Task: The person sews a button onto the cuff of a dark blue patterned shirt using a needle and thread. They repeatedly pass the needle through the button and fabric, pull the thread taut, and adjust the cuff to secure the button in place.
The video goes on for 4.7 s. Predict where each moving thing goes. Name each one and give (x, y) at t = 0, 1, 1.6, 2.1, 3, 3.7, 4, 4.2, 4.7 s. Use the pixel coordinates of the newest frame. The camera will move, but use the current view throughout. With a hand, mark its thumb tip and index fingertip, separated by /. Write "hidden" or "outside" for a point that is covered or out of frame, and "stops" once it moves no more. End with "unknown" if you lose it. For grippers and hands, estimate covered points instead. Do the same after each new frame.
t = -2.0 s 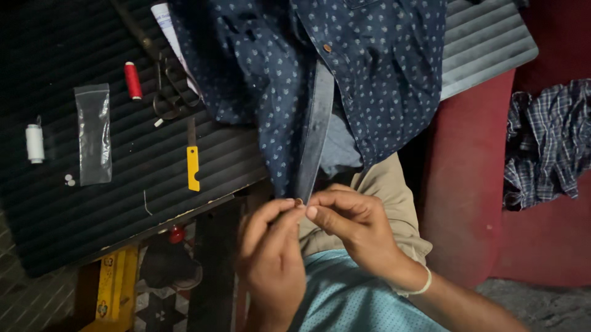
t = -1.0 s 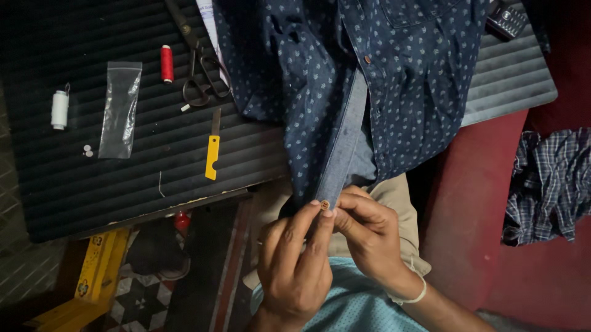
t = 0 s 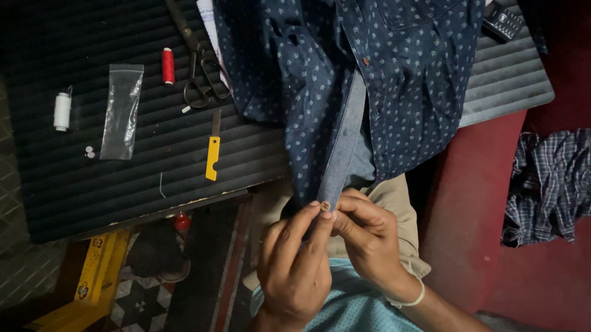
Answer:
sewing needle with red thread: hidden hidden hidden hidden hidden (330, 205) (330, 203) (345, 206) (404, 218)
left hand: (324, 224)/(325, 206) (328, 226)/(329, 209) (326, 226)/(328, 207) (328, 227)/(329, 208) (333, 228)/(323, 206) (334, 210)/(322, 205) (322, 212)/(316, 204) (300, 203)/(301, 196) (316, 212)/(318, 210)
right hand: (333, 216)/(325, 207) (335, 214)/(327, 206) (335, 215)/(328, 207) (333, 214)/(328, 207) (334, 210)/(328, 201) (334, 209)/(332, 211) (340, 208)/(335, 205) (357, 216)/(348, 213) (420, 216)/(408, 220)

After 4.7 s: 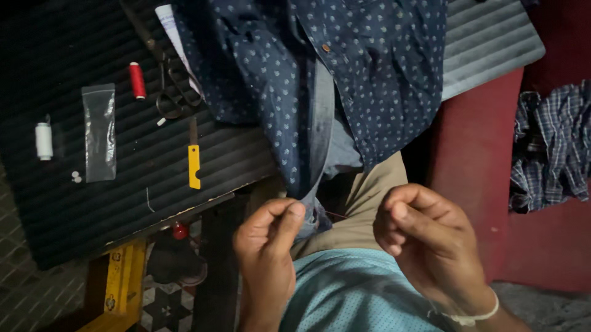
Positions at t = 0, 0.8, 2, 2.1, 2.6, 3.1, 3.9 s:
dark blue patterned shirt: (313, 78) (313, 78) (312, 78) (313, 78) (313, 77) (308, 75) (294, 79)
sewing needle with red thread: (385, 207) (315, 211) (312, 212) (313, 212) (310, 215) hidden hidden
left hand: (298, 209)/(301, 207) (295, 213)/(296, 205) (299, 215)/(303, 209) (301, 214)/(303, 208) (301, 221)/(297, 213) (304, 220)/(294, 212) (308, 223)/(295, 216)
right hand: (400, 204)/(389, 209) (330, 218)/(322, 212) (328, 219)/(321, 217) (327, 219)/(320, 218) (321, 212)/(312, 212) (323, 209)/(315, 204) (326, 205)/(316, 201)

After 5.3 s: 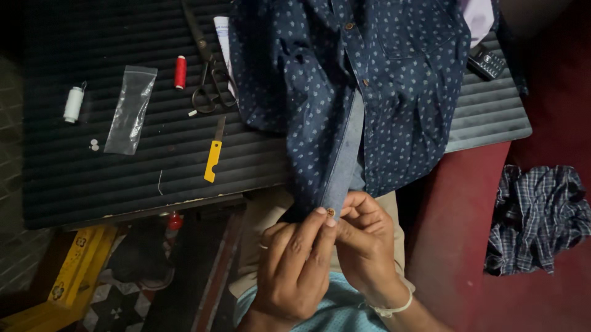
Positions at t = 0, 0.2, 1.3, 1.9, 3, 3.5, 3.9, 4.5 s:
dark blue patterned shirt: (345, 101) (345, 101) (343, 106) (341, 106) (339, 109) (333, 108) (336, 99) (337, 110)
small brown button: (331, 212) (332, 214) (323, 220) (318, 220) (318, 222) (317, 221) (309, 216) (298, 208)
sewing needle with red thread: hidden hidden (326, 217) (321, 216) (390, 162) (387, 188) (345, 213) (403, 176)
left hand: (322, 232)/(328, 214) (326, 232)/(329, 215) (316, 233)/(320, 223) (316, 232)/(317, 224) (313, 235)/(317, 223) (311, 237)/(313, 235) (348, 228)/(365, 228) (284, 206)/(286, 200)
right hand: (336, 217)/(337, 207) (337, 217)/(339, 207) (335, 215)/(337, 216) (331, 210)/(328, 212) (402, 168)/(394, 169) (395, 196)/(393, 196) (357, 227)/(351, 223) (411, 181)/(407, 181)

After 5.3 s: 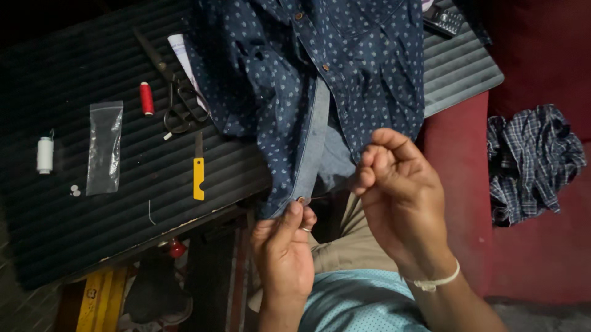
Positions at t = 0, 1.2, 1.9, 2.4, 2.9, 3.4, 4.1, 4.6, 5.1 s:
sewing needle with red thread: (372, 145) (310, 206) (315, 205) hidden hidden hidden (316, 203) hidden hidden
left hand: (294, 205)/(293, 199) (298, 214)/(293, 200) (308, 216)/(304, 204) (308, 217)/(307, 204) (306, 218)/(302, 202) (307, 220)/(304, 206) (301, 219)/(302, 212) stops
right hand: (383, 152)/(377, 138) (320, 212)/(315, 208) (324, 212)/(322, 200) (321, 219)/(314, 197) (320, 217)/(320, 200) (356, 210)/(367, 195) (322, 210)/(309, 199) (330, 196)/(329, 164) (341, 178)/(340, 145)

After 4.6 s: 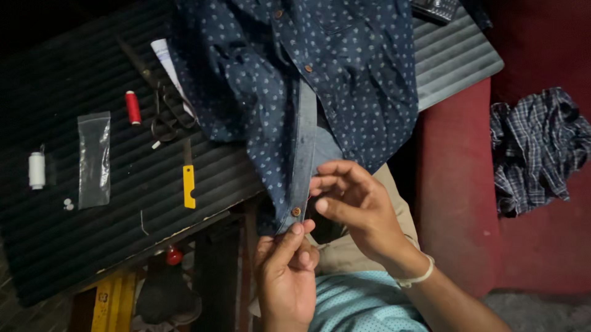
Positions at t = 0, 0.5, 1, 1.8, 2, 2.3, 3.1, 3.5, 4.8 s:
small brown button: (295, 211) (296, 212) (297, 213) (292, 213) (291, 211) (284, 208) (282, 204) (283, 203) hidden
sewing needle with red thread: hidden hidden hidden (301, 216) (298, 215) (277, 206) (276, 203) (280, 201) (304, 229)
left hand: (294, 228)/(294, 223) (295, 228)/(296, 225) (296, 229)/(298, 227) (291, 231)/(297, 225) (290, 224)/(305, 225) (309, 239)/(272, 243) (277, 212)/(263, 199) (278, 214)/(269, 198) (280, 215)/(278, 205)
right hand: (322, 204)/(321, 172) (333, 186)/(332, 152) (322, 197)/(321, 153) (307, 218)/(296, 210) (301, 216)/(293, 211) (300, 214)/(297, 211) (293, 211)/(295, 206) (295, 211)/(298, 208) (311, 236)/(304, 229)

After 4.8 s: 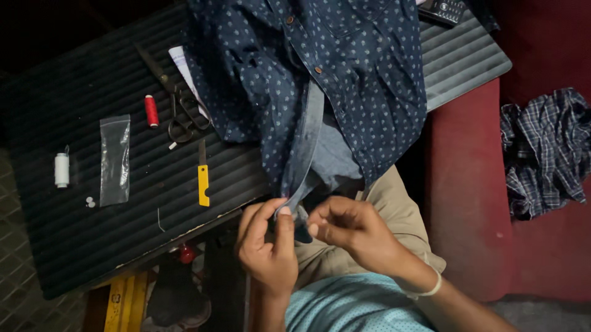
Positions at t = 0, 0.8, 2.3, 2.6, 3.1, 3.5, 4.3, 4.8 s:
sewing needle with red thread: (307, 224) (359, 272) (397, 261) (383, 267) (363, 222) (371, 198) (372, 289) (371, 294)
left hand: (284, 211)/(282, 201) (307, 220)/(303, 213) (304, 213)/(305, 204) (307, 215)/(308, 206) (299, 216)/(300, 205) (297, 218)/(300, 209) (307, 220)/(312, 211) (303, 219)/(309, 210)
right hand: (315, 232)/(308, 224) (366, 275)/(362, 277) (400, 253)/(389, 254) (394, 266)/(385, 272) (376, 220)/(371, 213) (383, 205)/(380, 198) (378, 283)/(377, 285) (372, 280)/(369, 282)

